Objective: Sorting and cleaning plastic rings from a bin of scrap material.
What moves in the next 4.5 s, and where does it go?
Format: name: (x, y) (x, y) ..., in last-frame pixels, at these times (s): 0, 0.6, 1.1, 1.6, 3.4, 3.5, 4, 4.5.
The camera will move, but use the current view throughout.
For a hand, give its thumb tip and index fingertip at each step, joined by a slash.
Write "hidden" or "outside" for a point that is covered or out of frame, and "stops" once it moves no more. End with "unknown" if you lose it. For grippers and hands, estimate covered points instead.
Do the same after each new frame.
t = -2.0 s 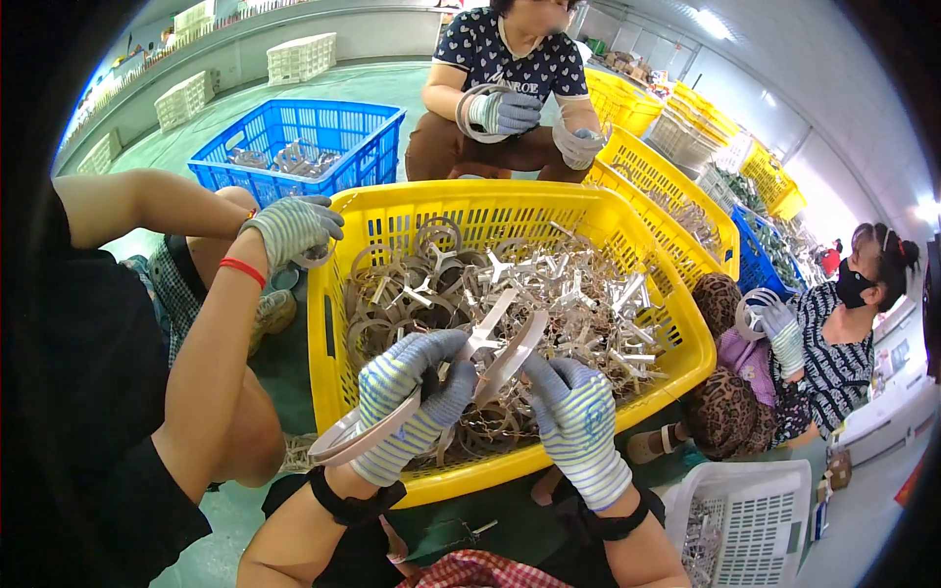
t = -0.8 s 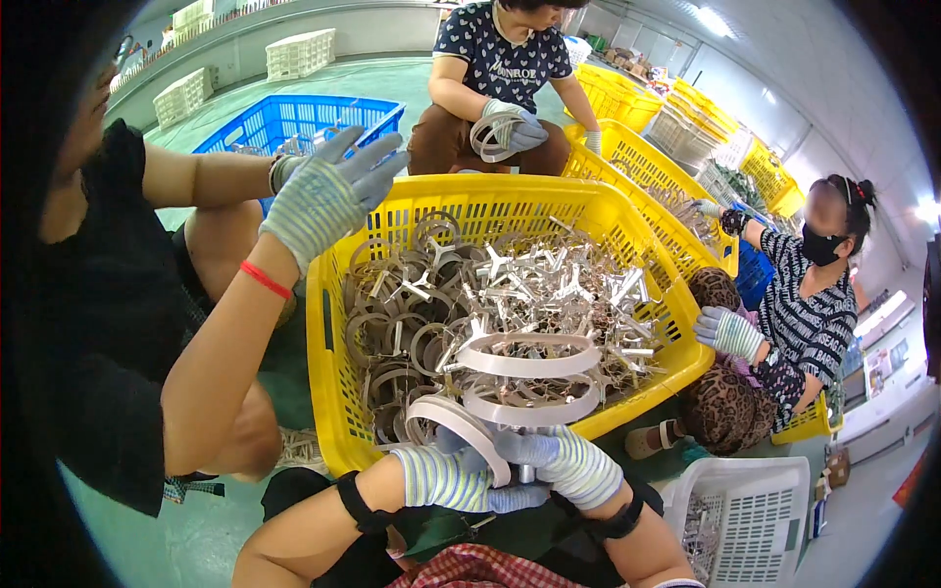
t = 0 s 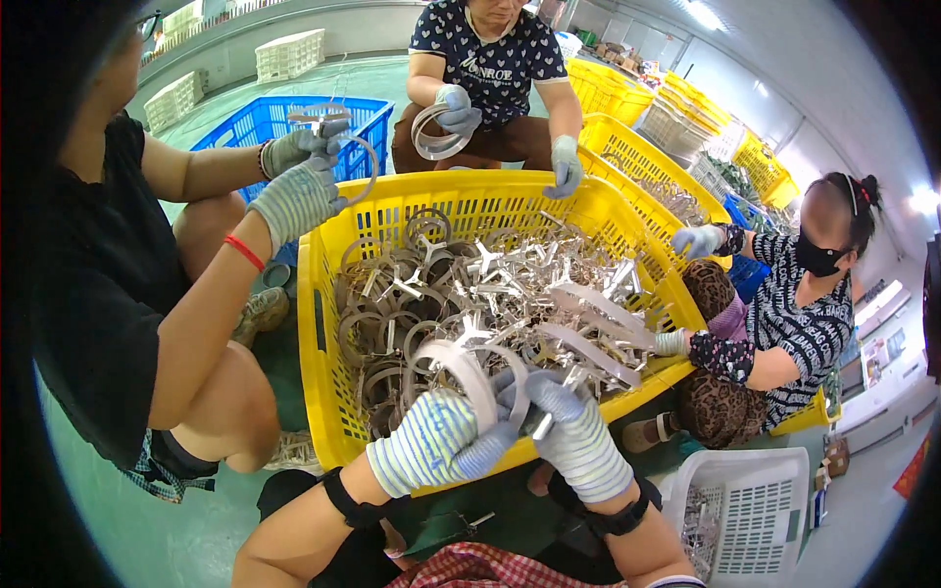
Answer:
bunch of pale plastic rings: (450, 382) (343, 387) (315, 326) (317, 340) (340, 348) (337, 337) (329, 355) (339, 396)
metal wire rack with rings: (591, 341) (646, 331) (569, 329) (551, 321) (555, 323) (551, 323) (528, 339) (537, 344)
pale plastic ring: (497, 385) (459, 290) (457, 286) (484, 262) (494, 274) (450, 248) (458, 282) (471, 304)
left hand: (508, 435)/(509, 423) (464, 346)/(462, 335) (408, 264)/(431, 279) (439, 275)/(451, 274) (455, 332)/(444, 310) (436, 320)/(429, 309) (429, 330)/(432, 316) (447, 373)/(455, 334)
right hand: (538, 387)/(509, 385) (598, 372)/(587, 354) (592, 360)/(598, 324) (586, 360)/(592, 335) (577, 362)/(576, 339) (574, 359)/(573, 337) (558, 377)/(557, 353) (565, 380)/(563, 352)

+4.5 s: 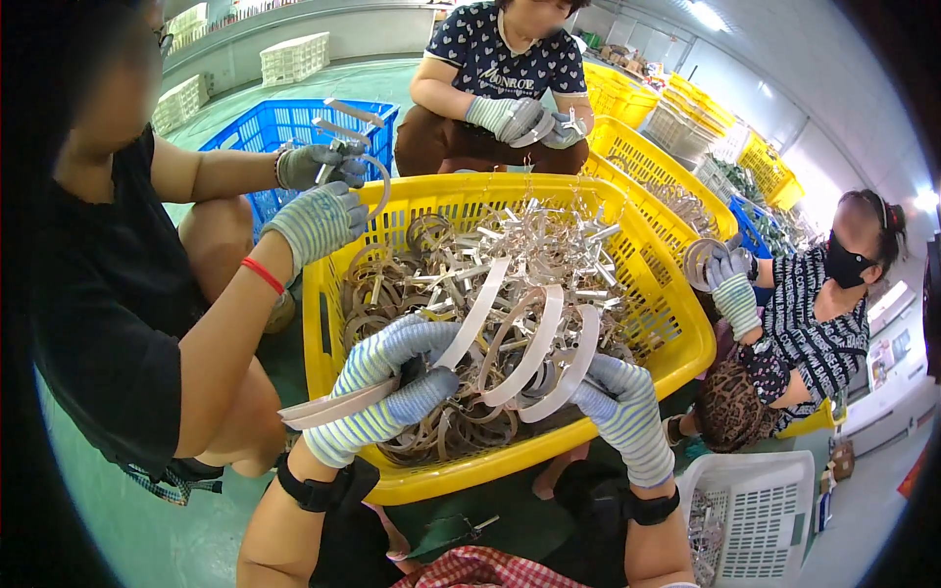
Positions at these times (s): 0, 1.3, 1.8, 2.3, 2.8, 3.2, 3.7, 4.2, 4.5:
bunch of pale plastic rings: (338, 406) (332, 404) (305, 366) (316, 357) (326, 349) (334, 342) (345, 336) (353, 335) (363, 329)
metal wire rack with rings: (541, 353) (540, 345) (606, 300) (850, 468) (678, 569) hidden hidden hidden hidden
pale plastic ring: (473, 313) (505, 305) (588, 219) (863, 458) hidden hidden hidden hidden hidden
left hand: (448, 383)/(457, 344) (431, 349)/(426, 299) (386, 309)/(392, 280) (407, 322)/(424, 289) (438, 318)/(444, 300) (416, 321)/(419, 292) (426, 311)/(441, 298) (426, 318)/(432, 307) (434, 339)/(439, 337)
right hand: (569, 389)/(568, 361) (576, 376)/(559, 383) (633, 344)/(601, 376) (833, 483)/(825, 471) outside outside (850, 470)/(801, 463) (520, 347)/(497, 353) (530, 333)/(508, 337)

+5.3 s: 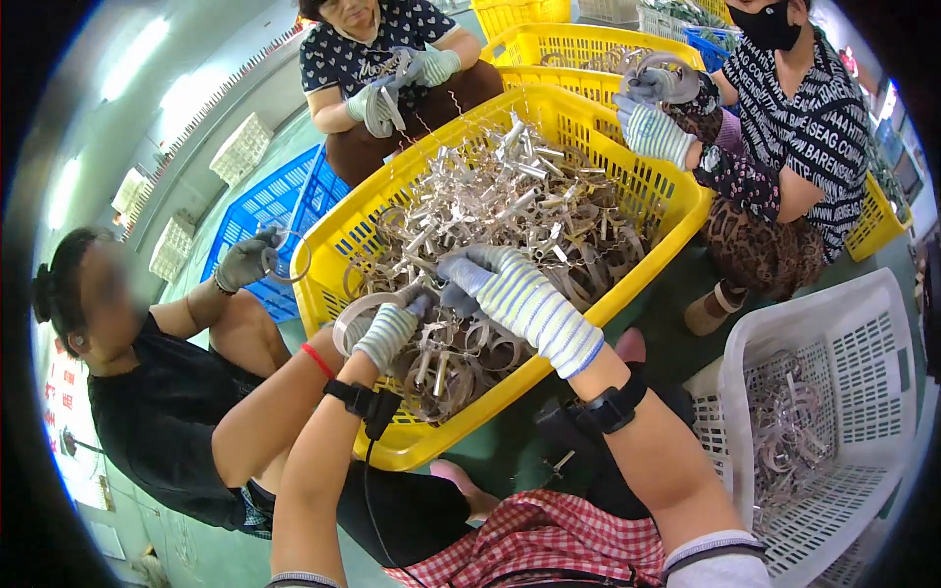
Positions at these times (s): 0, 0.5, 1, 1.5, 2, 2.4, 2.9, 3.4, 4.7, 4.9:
bunch of pale plastic rings: (368, 319) (354, 300) (388, 342) (430, 266) (403, 171) (397, 210) (358, 252) hidden (356, 337) (358, 357)
metal wire rack with Y-shaped end: hidden hidden (511, 263) (520, 223) (576, 192) (605, 172) (520, 169) (562, 134) (506, 255) (488, 256)
left hand: (425, 296)/(435, 295) (403, 243)/(417, 242) (470, 304)/(464, 260) (485, 216)/(496, 199) (485, 178)/(475, 168) (470, 191)/(472, 179) (442, 259)/(446, 251) (468, 383)/(476, 377) (425, 313)/(434, 296) (413, 311)/(414, 288)
right hand: (446, 264)/(439, 275) (466, 340)/(487, 328) (517, 240)/(526, 241) (529, 192)/(528, 194) (580, 166)/(590, 182) (641, 145)/(634, 168) (550, 173)/(545, 167) (597, 154)/(589, 144) (469, 282)/(467, 281) (447, 294)/(448, 285)

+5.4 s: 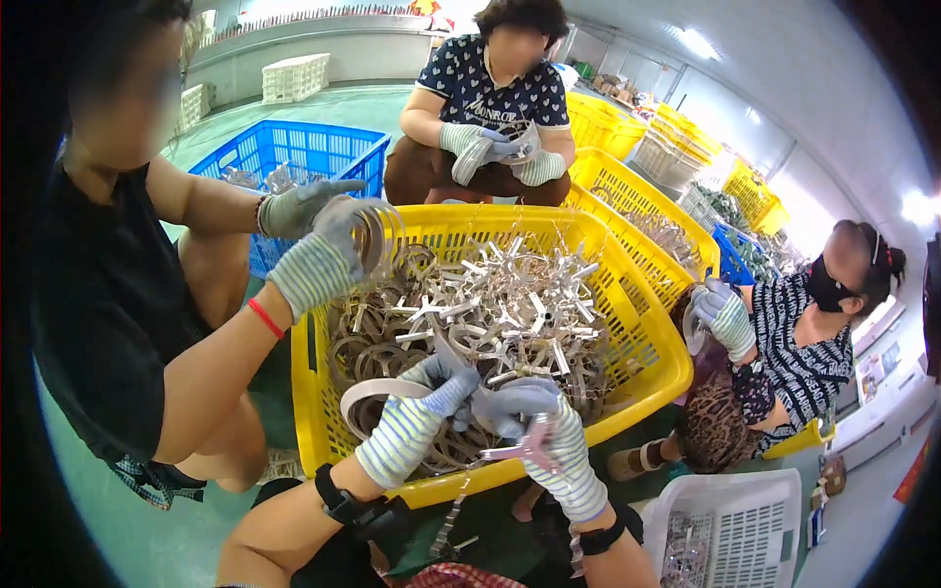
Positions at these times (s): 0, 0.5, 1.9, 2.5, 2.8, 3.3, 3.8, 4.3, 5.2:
bunch of pale plastic rings: (382, 403) (412, 441) (360, 373) (338, 361) (327, 358) (346, 379) (347, 401) (356, 404) (324, 356)
metal wire rack with Y-shaped end: (526, 447) (553, 411) (586, 378) (516, 415) (553, 395) (549, 389) (546, 386) (536, 394) (553, 384)
pinkish plastic ring: (500, 404) (515, 401) (472, 338) (458, 330) (419, 307) (429, 303) (400, 304) (428, 313) (431, 330)
grey plastic ring: (456, 367) (495, 391) (421, 326) (407, 319) (392, 310) (414, 317) (390, 325) (415, 327) (396, 313)
left hand: (471, 372)/(477, 379) (501, 442)/(513, 432) (439, 347)/(440, 345) (424, 346)/(431, 341) (399, 324)/(407, 321) (424, 351)/(430, 343) (429, 347)/(431, 343) (441, 367)/(444, 358) (390, 316)/(408, 322)
right hand: (505, 422)/(504, 401) (511, 415)/(503, 407) (571, 387)/(560, 378) (526, 431)/(530, 408) (541, 416)/(534, 403) (568, 382)/(544, 408) (573, 378)/(562, 403) (540, 399)/(547, 379) (573, 396)/(575, 362)

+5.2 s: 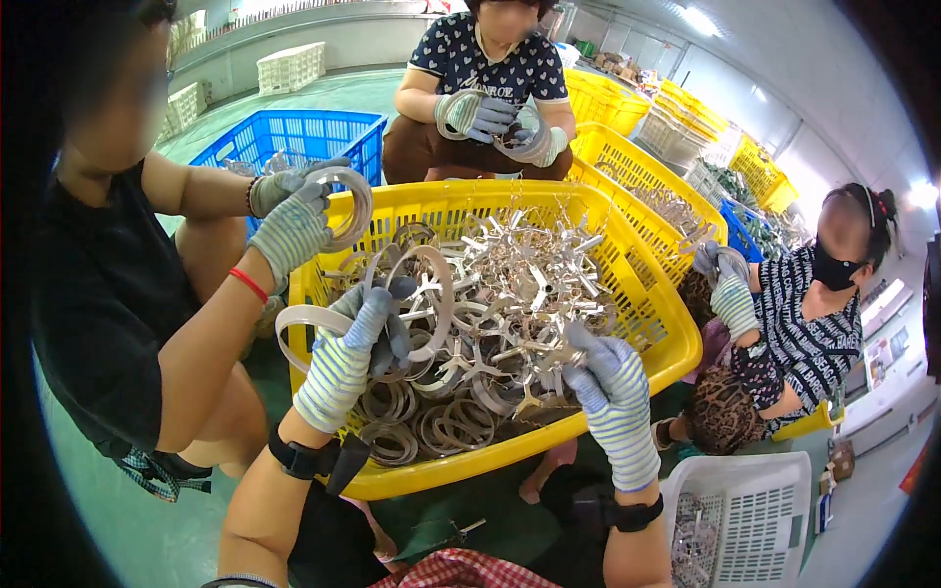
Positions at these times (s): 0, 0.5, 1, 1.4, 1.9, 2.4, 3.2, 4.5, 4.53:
bunch of pale plastic rings: (313, 334) (305, 330) (312, 356) (324, 377) (362, 394) (351, 373) (364, 400) (353, 398) (354, 396)
metal wire rack with Y-shaped end: (551, 357) (501, 384) (529, 373) (548, 366) (552, 355) (519, 370) (511, 386) stops
pinkish plastic ring: (422, 303) (435, 311) (453, 305) (472, 304) (506, 292) (484, 301) (504, 325) (507, 350) (508, 350)
grey plastic ring: (385, 287) (385, 277) (399, 285) (404, 293) (457, 337) (407, 305) (413, 314) (404, 309) (405, 307)
left hand: (378, 289)/(399, 295) (389, 294)/(395, 309) (424, 347)/(424, 330) (447, 380)/(431, 327) (479, 397)/(476, 325) (448, 355)/(436, 290) (478, 418)/(441, 293) (461, 384)/(452, 347) (461, 381)/(452, 346)
right hand: (573, 370)/(574, 333) (529, 398)/(510, 378) (552, 382)/(543, 351) (577, 372)/(576, 341) (574, 359)/(575, 335) (547, 373)/(516, 393) (519, 384)/(503, 420) (534, 376)/(485, 402) (533, 376)/(485, 400)

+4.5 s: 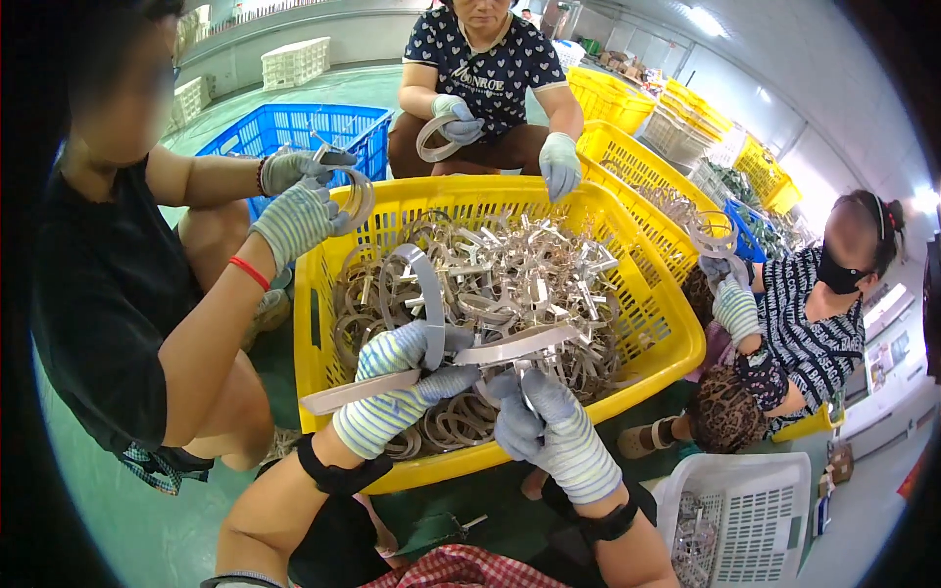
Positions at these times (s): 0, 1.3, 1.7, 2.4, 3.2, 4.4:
bunch of pale plastic rings: (362, 391) (343, 376) (326, 369) (352, 390) (361, 407) (360, 410)
metal wire rack with Y-shaped end: (520, 376) (574, 363) (515, 382) (540, 360) (545, 366) (528, 359)
pinkish plastic ring: (518, 345) (577, 366) (527, 379) (559, 358) (555, 357) (533, 349)
grey plastic ring: (415, 301) (473, 299) (469, 297) (499, 317) (529, 311) (517, 311)
left hand: (470, 377)/(461, 341) (447, 346)/(456, 322) (425, 321)/(441, 307) (464, 375)/(467, 344) (461, 376)/(485, 325) (459, 361)/(469, 321)
right hand: (543, 371)/(494, 395) (532, 379)/(536, 370) (528, 399)/(531, 361) (563, 375)/(564, 352) (550, 377)/(549, 357) (547, 363)/(539, 374)

